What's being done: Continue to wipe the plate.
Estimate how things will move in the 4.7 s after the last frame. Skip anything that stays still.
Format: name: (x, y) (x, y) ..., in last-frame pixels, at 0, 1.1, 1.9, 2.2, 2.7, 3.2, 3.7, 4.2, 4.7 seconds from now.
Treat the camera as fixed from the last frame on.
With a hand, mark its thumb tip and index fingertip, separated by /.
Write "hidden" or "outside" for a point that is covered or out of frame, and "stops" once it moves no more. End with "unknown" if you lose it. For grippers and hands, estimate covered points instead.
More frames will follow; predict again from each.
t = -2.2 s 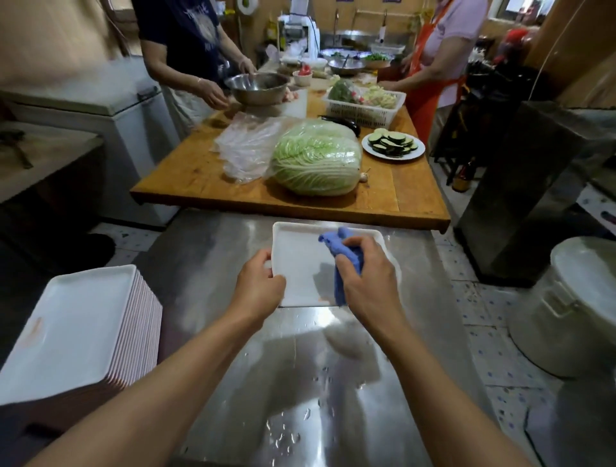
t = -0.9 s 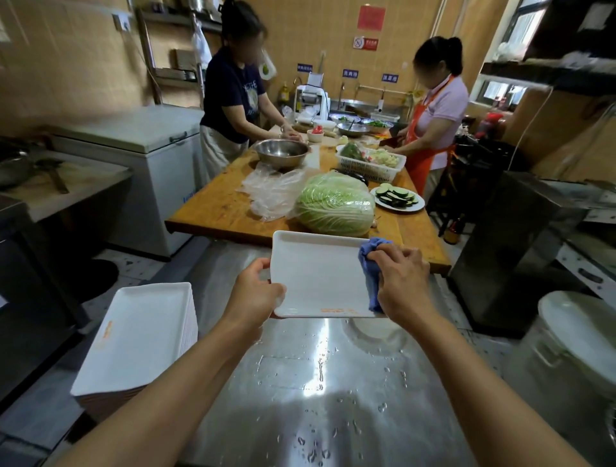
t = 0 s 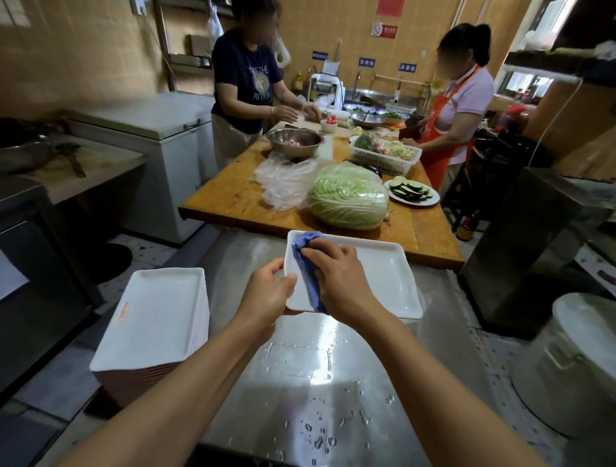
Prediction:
white rectangular plate with red underside: (352, 275) (337, 275) (335, 296) (335, 319) (341, 303) (339, 273) (357, 287) (348, 299) (342, 291)
blue cloth: (308, 265) (377, 291) (398, 275) (350, 250) (374, 261) (378, 311) (426, 312) (372, 282) (399, 295)
left hand: (292, 273)/(301, 258) (283, 274)/(290, 269) (337, 299)/(339, 282) (350, 299)/(346, 282) (340, 290)/(338, 271) (332, 259)/(330, 246) (334, 260)/(328, 241) (340, 280)/(344, 256) (312, 276)/(315, 263)
right hand: (311, 274)/(304, 245) (383, 304)/(378, 296) (399, 269)/(401, 233) (345, 253)/(342, 218) (371, 251)/(386, 222) (367, 286)/(391, 250) (395, 303)/(396, 257) (358, 262)/(359, 222) (392, 292)/(390, 259)

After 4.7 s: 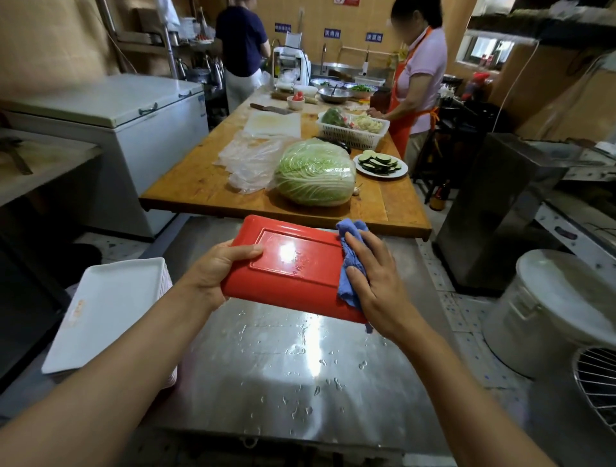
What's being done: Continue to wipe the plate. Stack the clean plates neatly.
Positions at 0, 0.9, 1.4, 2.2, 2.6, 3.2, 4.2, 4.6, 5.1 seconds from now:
white rectangular plate with red underside: (298, 265) (256, 269) (245, 291) (269, 307) (182, 267) (69, 308) (107, 306) stops
blue cloth: (351, 262) (251, 260) (331, 316) (362, 385) stops
left hand: (266, 252)/(270, 240) (213, 252)/(226, 255) (206, 271)/(217, 272) (244, 291)/(248, 291) (184, 280)/(176, 282) (69, 351)/(70, 345) (112, 367)/(106, 343) (60, 313)/(89, 314) (60, 312)/(94, 309)
right hand: (348, 261)/(345, 229) (231, 274)/(240, 235) (329, 294)/(329, 288) (338, 330)/(349, 311) (239, 258)/(239, 261) (128, 307)/(114, 307) (156, 312)/(153, 296) (139, 303)/(143, 309) (134, 305)/(139, 307)

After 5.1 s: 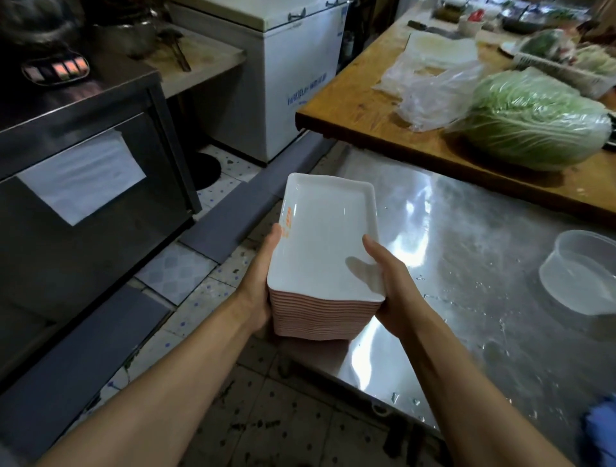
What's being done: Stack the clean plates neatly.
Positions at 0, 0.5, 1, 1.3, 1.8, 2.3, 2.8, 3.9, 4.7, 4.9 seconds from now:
white rectangular plate with red underside: (326, 236) (307, 242) (305, 253) (308, 251) (300, 181) outside outside outside outside outside
stack of red and white rectangular plates: (325, 255) (303, 260) (301, 268) (305, 267) (298, 188) outside outside outside outside outside
left hand: (277, 224)/(317, 231) (260, 230)/(295, 241) (264, 249)/(291, 254) (275, 262)/(290, 251) (254, 212)/(248, 144) (57, 35)/outside outside outside outside outside
right hand: (361, 240)/(342, 241) (337, 255)/(331, 242) (336, 279)/(332, 253) (336, 296)/(329, 257) (348, 241)/(334, 174) (213, 68)/outside outside outside outside outside

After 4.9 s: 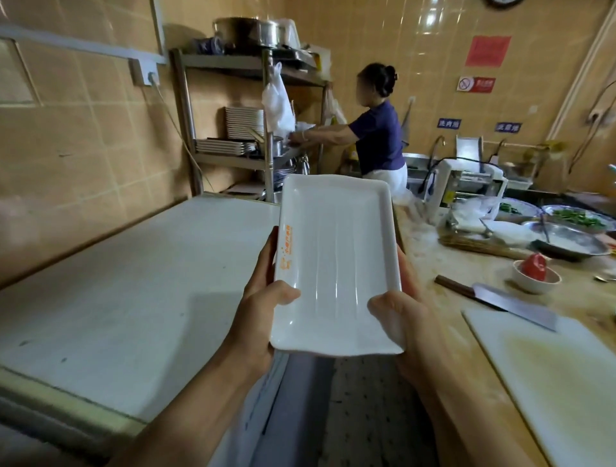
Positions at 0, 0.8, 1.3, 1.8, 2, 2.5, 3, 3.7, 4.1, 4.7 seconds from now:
white rectangular plate with red underside: (336, 265) (344, 168) (359, 152) (354, 148) (348, 142) (338, 135) (335, 130) (317, 125) (305, 122) (286, 118)
stack of red and white rectangular plates: (336, 270) (345, 173) (358, 156) (354, 151) (348, 145) (337, 138) (334, 132) (317, 127) (305, 125) (288, 123)
left hand: (295, 291)/(288, 227) (327, 184)/(326, 159) (346, 164)/(342, 145) (343, 158)/(342, 141) (338, 151)/(337, 135) (330, 143)/(327, 130) (330, 137)/(324, 125) (313, 131)/(309, 121) (303, 128)/(298, 119) (287, 122)/(279, 118)
right hand: (367, 308)/(364, 260) (358, 190)/(361, 163) (370, 168)/(368, 149) (364, 161)/(362, 144) (357, 154)/(356, 139) (345, 146)/(343, 133) (343, 140)/(337, 128) (324, 133)/(318, 122) (311, 128)/(305, 121) (291, 123)/(285, 117)

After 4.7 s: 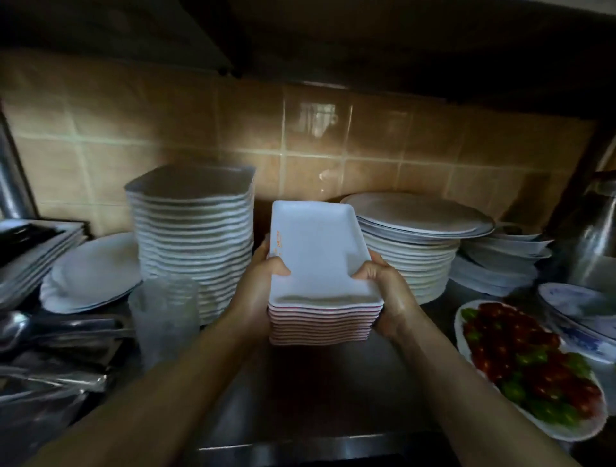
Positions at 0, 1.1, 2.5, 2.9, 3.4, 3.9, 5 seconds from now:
white rectangular plate with red underside: (319, 252) (311, 235) (303, 218) (305, 218) (303, 218) (303, 218) hidden
stack of red and white rectangular plates: (321, 276) (313, 261) (304, 246) (307, 245) (304, 246) (305, 245) hidden
left hand: (293, 273)/(295, 236) (284, 250)/(292, 248) (275, 293)/(284, 233) (274, 289)/(287, 240) (283, 280)/(295, 239) (295, 280)/(287, 220) unknown
right hand: (353, 280)/(338, 242) (342, 226)/(331, 225) (318, 284)/(319, 224) (317, 282)/(318, 229) (326, 277)/(316, 236) (312, 279)/(318, 220) unknown

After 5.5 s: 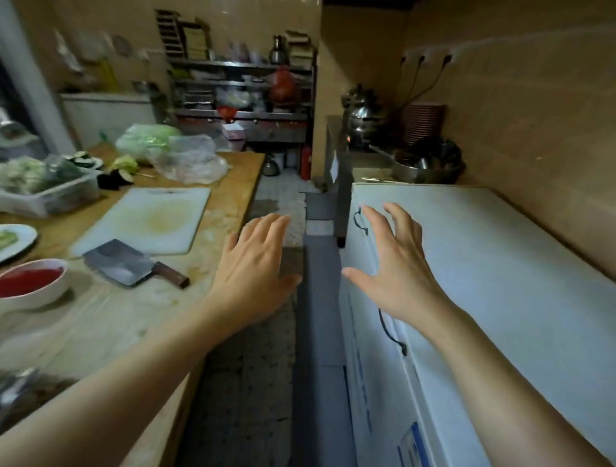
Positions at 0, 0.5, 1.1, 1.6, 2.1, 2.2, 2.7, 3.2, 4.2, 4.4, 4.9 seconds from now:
left hand: (303, 270)/(288, 204) (295, 196)/(280, 157) (288, 140)/(281, 116) (298, 122)/(292, 105) (285, 113)/(278, 99) (283, 109)/(275, 96) (269, 108)/(260, 100) (252, 113)/(242, 109) (229, 133)/(228, 131) (230, 132)/(228, 131) (238, 133)/(231, 130)
right hand: (340, 264)/(365, 201) (306, 192)/(317, 151) (299, 139)/(307, 114) (306, 123)/(310, 105) (293, 115)/(295, 100) (290, 112)/(293, 98) (274, 110)/(274, 99) (258, 115)/(256, 107) (239, 132)/(241, 130) stops

